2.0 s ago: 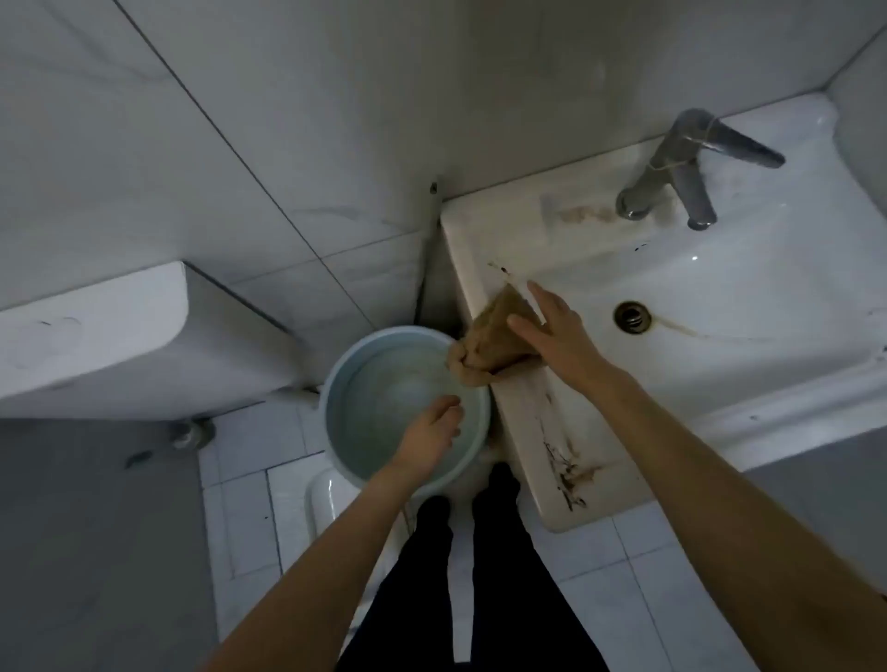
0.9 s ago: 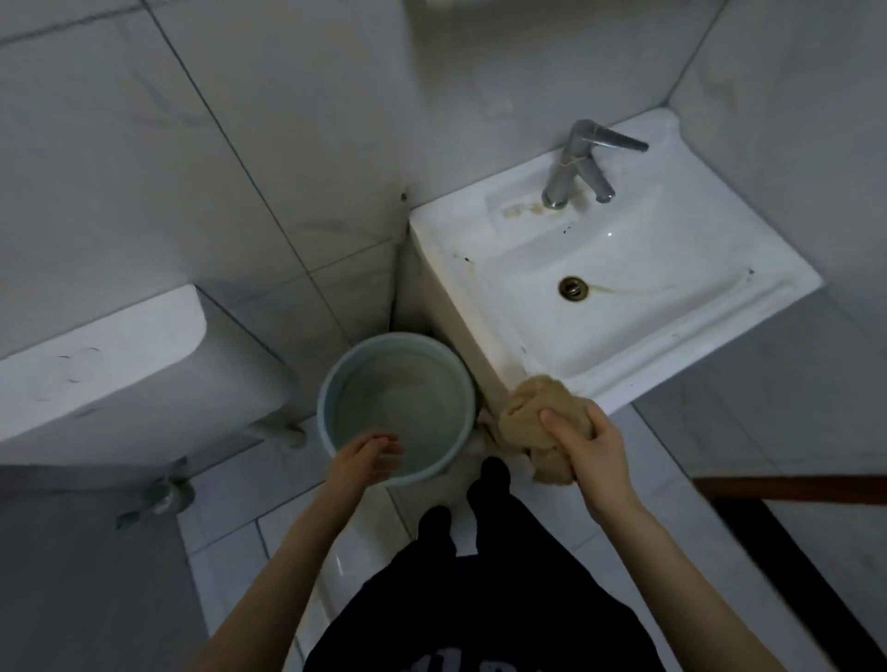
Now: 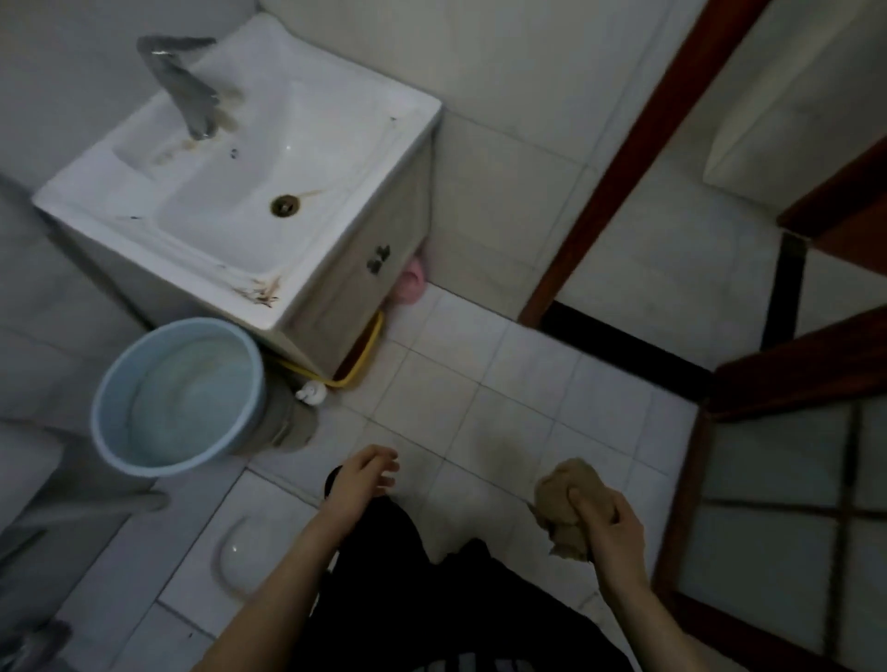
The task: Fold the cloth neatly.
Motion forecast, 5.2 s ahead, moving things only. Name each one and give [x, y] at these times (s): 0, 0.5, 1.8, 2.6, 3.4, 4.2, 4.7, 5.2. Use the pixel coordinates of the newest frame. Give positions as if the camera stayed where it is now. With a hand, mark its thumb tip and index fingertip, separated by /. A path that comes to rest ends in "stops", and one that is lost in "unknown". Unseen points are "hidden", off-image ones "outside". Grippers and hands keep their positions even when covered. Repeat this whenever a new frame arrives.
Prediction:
brown cloth: [568, 507] [661, 480] [432, 146] [259, 122] [297, 195] [273, 140] [290, 128] [247, 110]
left hand: [382, 460]/[397, 466] [471, 399]/[484, 407] [394, 258]/[403, 253] [240, 148]/[245, 141] [314, 217]/[300, 220] [249, 157]/[240, 162] [230, 152]/[243, 155] [201, 144]/[216, 153]
right hand: [572, 492]/[580, 492] [668, 468]/[676, 467] [424, 137]/[423, 138] [245, 100]/[245, 110] [324, 192]/[316, 185] [278, 112]/[291, 112] [283, 84]/[298, 112] [262, 79]/[275, 84]

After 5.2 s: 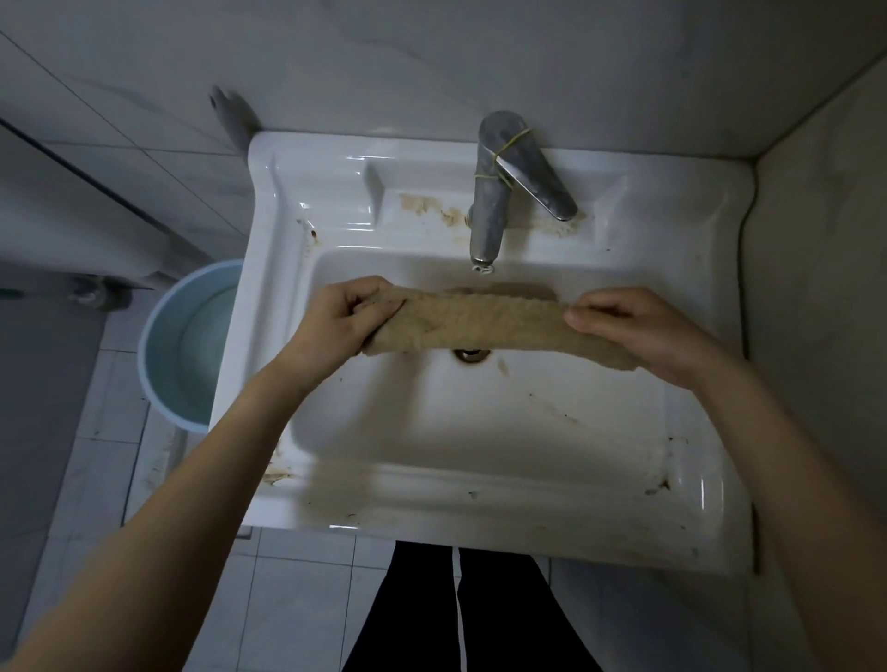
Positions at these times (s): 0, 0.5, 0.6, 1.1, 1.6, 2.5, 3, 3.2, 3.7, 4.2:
brown cloth: [492, 323] [471, 359] [466, 353] [469, 349] [472, 349] [507, 348] [463, 353] [468, 352] [487, 344] [485, 347]
left hand: [395, 296]/[395, 320] [415, 345]/[415, 358] [411, 325]/[413, 334] [407, 356]/[375, 345] [411, 346]/[394, 339] [480, 358]/[456, 345] [436, 350]/[419, 343] [447, 349]/[433, 331] [502, 351]/[493, 330] [504, 366]/[490, 328]
right hand: [562, 313]/[571, 334] [525, 355]/[538, 368] [516, 333]/[533, 343] [497, 369]/[501, 332] [498, 370]/[503, 335] [547, 357]/[552, 322] [505, 365]/[512, 329] [518, 365]/[526, 328] stops

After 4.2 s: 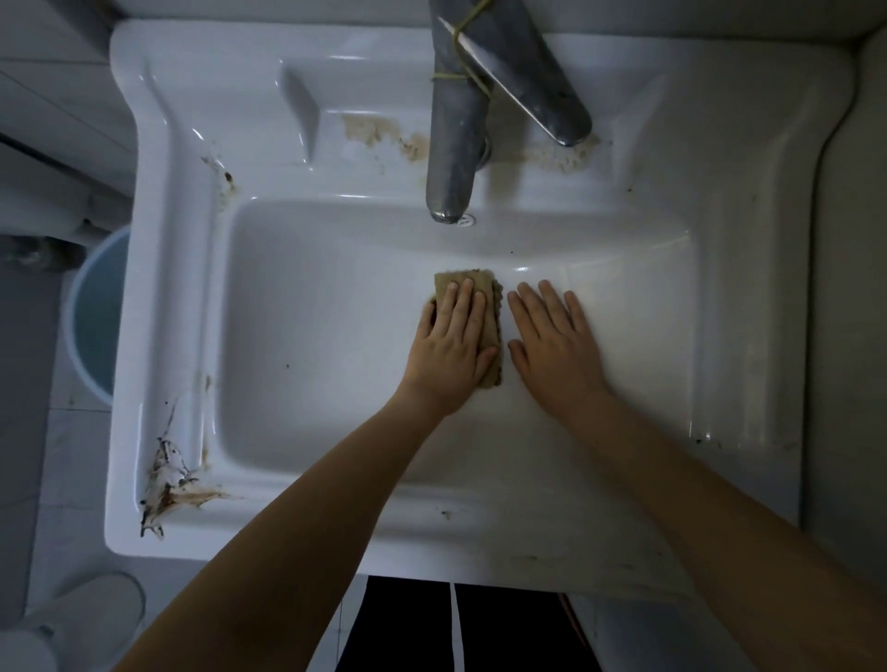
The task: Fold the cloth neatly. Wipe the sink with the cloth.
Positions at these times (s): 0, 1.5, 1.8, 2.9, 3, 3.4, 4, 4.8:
brown cloth: [468, 319] [309, 319] [181, 72] [162, 152] [156, 223] [148, 293] [145, 473] [157, 421]
left hand: [491, 343]/[474, 294] [141, 290]/[149, 275] [116, 293]/[136, 254] [121, 292]/[162, 271] [118, 297]/[167, 280] [101, 303]/[173, 284] [146, 309]/[179, 282] [141, 310]/[168, 282]
right hand: [514, 339]/[520, 294] [282, 298]/[289, 239] [174, 105]/[200, 65] [148, 166]/[176, 147] [144, 239]/[167, 220] [138, 314]/[159, 301] [149, 482]/[139, 460] [156, 437]/[152, 431]

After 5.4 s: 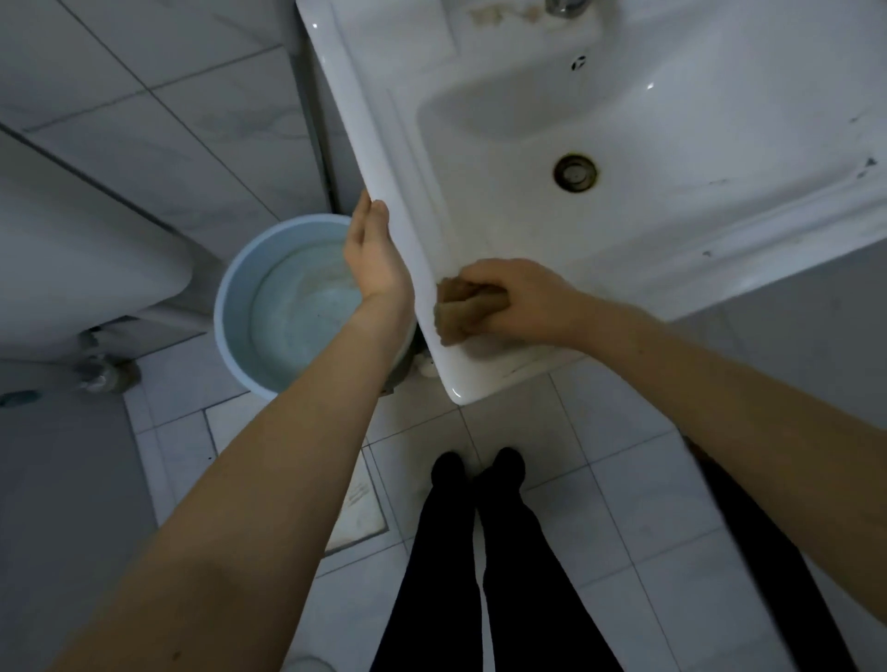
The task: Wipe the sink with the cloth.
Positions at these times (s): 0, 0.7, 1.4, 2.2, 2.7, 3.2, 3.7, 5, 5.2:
brown cloth: [467, 309] [507, 394] [613, 286] [602, 285] [668, 244] [743, 217] [723, 250] [602, 279] [779, 206]
left hand: [383, 213]/[374, 198] [385, 212]/[379, 204] [382, 211]/[374, 197] [480, 305]/[451, 317] [485, 289]/[454, 310] stops
right hand: [470, 327]/[465, 316] [513, 393]/[481, 396] [634, 308]/[625, 310] [601, 301]/[613, 322] [664, 261]/[683, 268] [744, 219]/[764, 235] [714, 260]/[731, 267] [615, 280]/[614, 270] [785, 204]/[795, 201]

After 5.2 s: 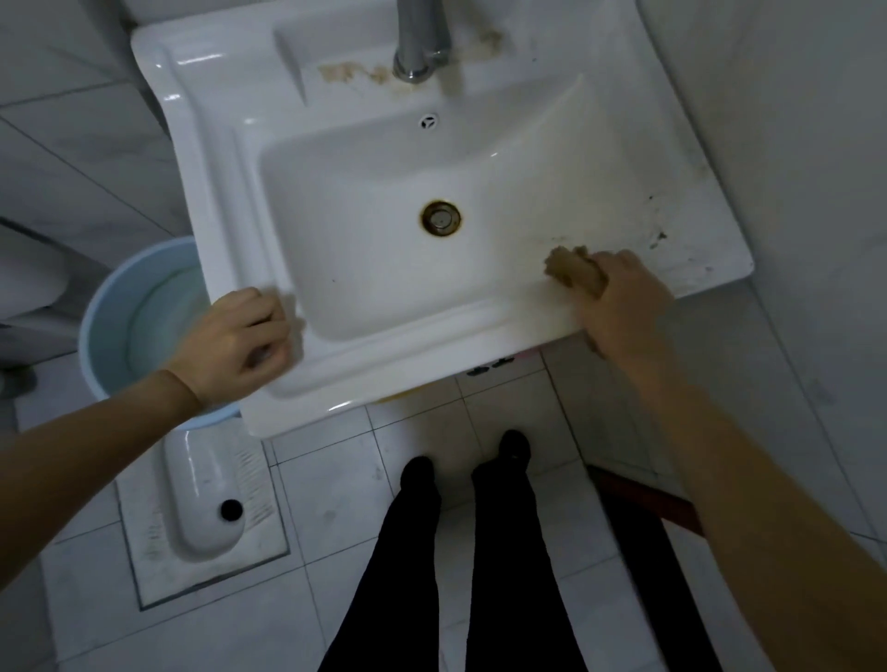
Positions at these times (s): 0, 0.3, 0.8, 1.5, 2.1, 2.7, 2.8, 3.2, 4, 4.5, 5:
brown cloth: [575, 272] [472, 304] [655, 251] [665, 246] [690, 239] [649, 238] [650, 229] [604, 99] [699, 245] [629, 162] [587, 52]
left hand: [290, 329]/[267, 349] [289, 331]/[275, 345] [291, 331]/[281, 338] [332, 328]/[308, 331] [586, 287]/[556, 289] [580, 286]/[552, 290] [581, 286]/[556, 291] [571, 287]/[555, 289] [576, 286]/[554, 291] [573, 289]/[554, 292] [579, 290]/[565, 285]
right hand: [576, 271]/[591, 268] [489, 309]/[488, 300] [656, 249]/[663, 257] [664, 244]/[671, 247] [703, 244]/[703, 223] [668, 244]/[647, 228] [679, 234]/[653, 221] [622, 100]/[603, 88] [725, 252]/[697, 228] [653, 162]/[631, 147] [612, 46]/[595, 33]

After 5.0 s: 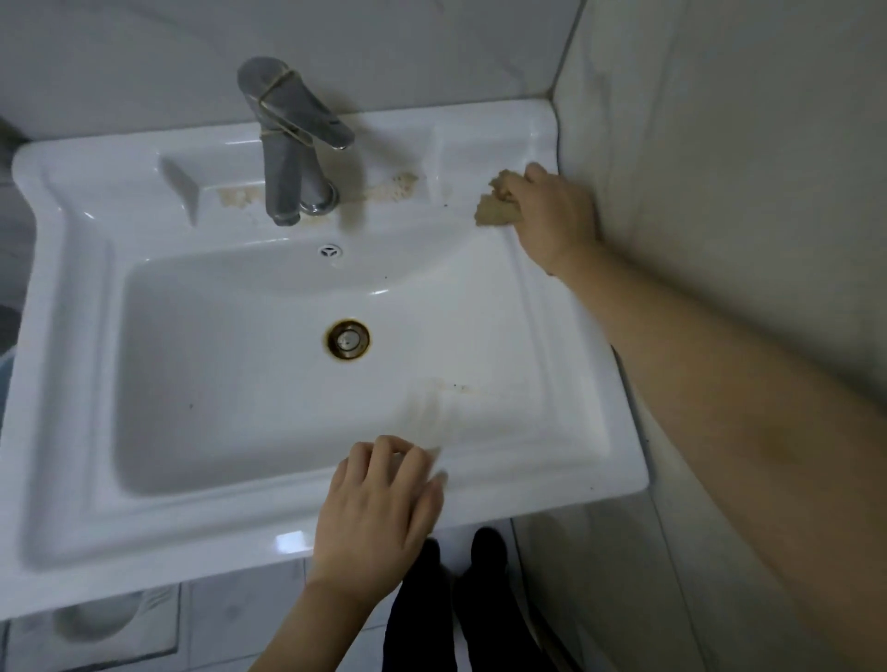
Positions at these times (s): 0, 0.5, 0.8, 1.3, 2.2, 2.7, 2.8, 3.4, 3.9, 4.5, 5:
brown cloth: [499, 205] [498, 194] [437, 193] [413, 212] [411, 179] [344, 195] [382, 195] [368, 200] [334, 192] [333, 205] [340, 216]
right hand: [521, 204]/[509, 187] [528, 191]/[519, 175] [448, 204]/[447, 188] [420, 213]/[420, 204] [416, 183]/[428, 174] [345, 203]/[342, 201] [393, 199]/[393, 185] [371, 203]/[375, 195] [335, 200]/[351, 189] [329, 214]/[339, 204] [320, 209]/[332, 199]

